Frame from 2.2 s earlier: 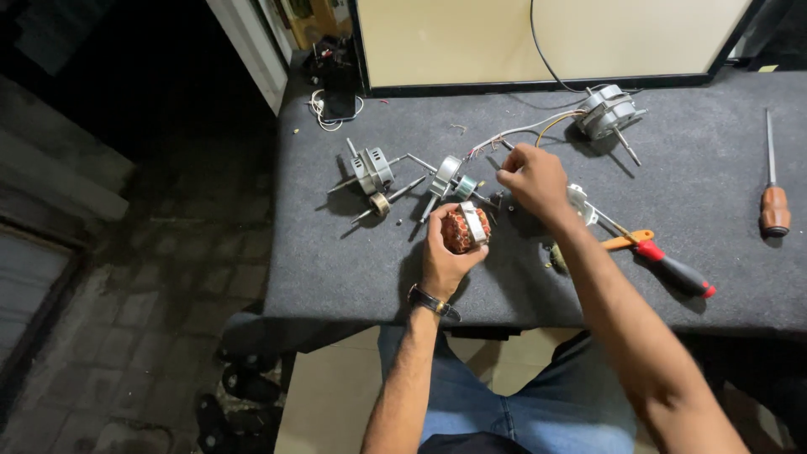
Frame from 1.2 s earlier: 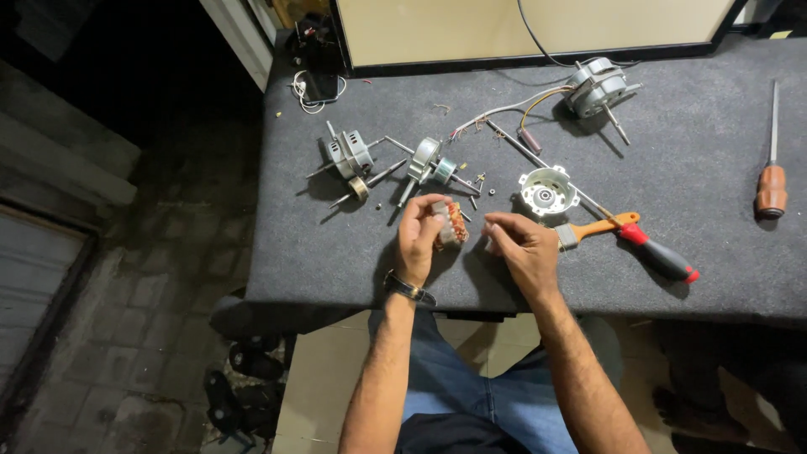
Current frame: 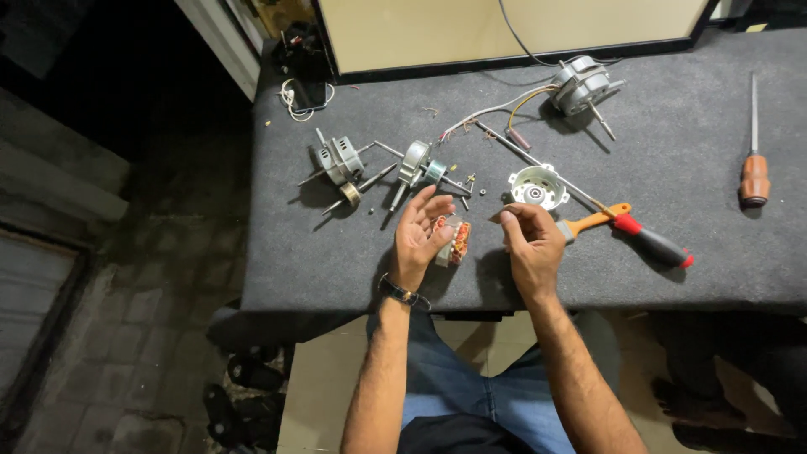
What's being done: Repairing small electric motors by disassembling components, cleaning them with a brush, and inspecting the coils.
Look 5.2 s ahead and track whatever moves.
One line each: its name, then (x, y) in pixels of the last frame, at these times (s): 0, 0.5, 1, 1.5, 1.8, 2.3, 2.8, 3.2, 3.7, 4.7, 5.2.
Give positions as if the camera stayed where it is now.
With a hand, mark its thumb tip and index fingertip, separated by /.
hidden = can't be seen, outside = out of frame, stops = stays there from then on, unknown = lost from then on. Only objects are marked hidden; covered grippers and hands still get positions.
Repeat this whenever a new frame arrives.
copper-wound motor stator: (451, 241) (462, 245) (462, 226) stops
small thin scraper blade: (497, 213) (510, 210) (513, 210) (476, 210) (478, 214) (480, 212) (485, 205) (483, 212) stops
left hand: (453, 230)/(436, 188) (468, 255)/(456, 209) (472, 259)/(461, 191) stops
right hand: (506, 212)/(505, 208) (512, 212)/(513, 212) (515, 214)/(516, 211) (482, 201)/(483, 200) stops

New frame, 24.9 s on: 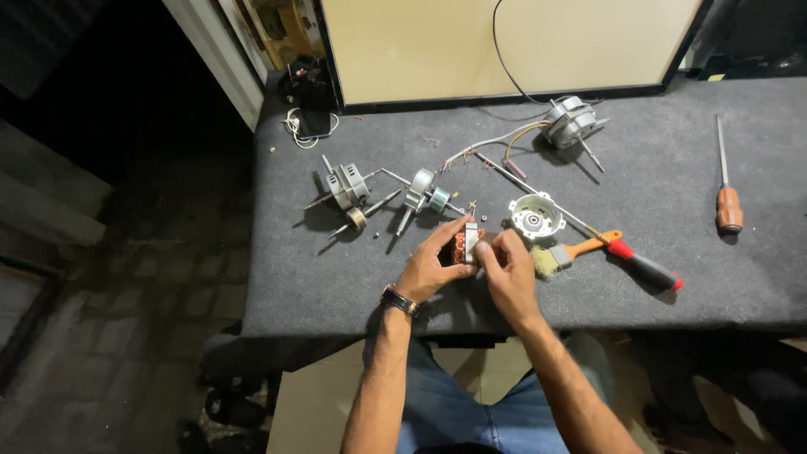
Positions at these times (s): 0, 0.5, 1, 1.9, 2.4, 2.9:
small thin scraper blade: (488, 238) (488, 229) (489, 234) (489, 232) (492, 247) (529, 256)
right hand: (483, 239)/(491, 252) (484, 233)/(492, 246) (483, 237)/(490, 251) (486, 237)/(492, 249) (487, 248)/(494, 260) (525, 263)/(528, 275)

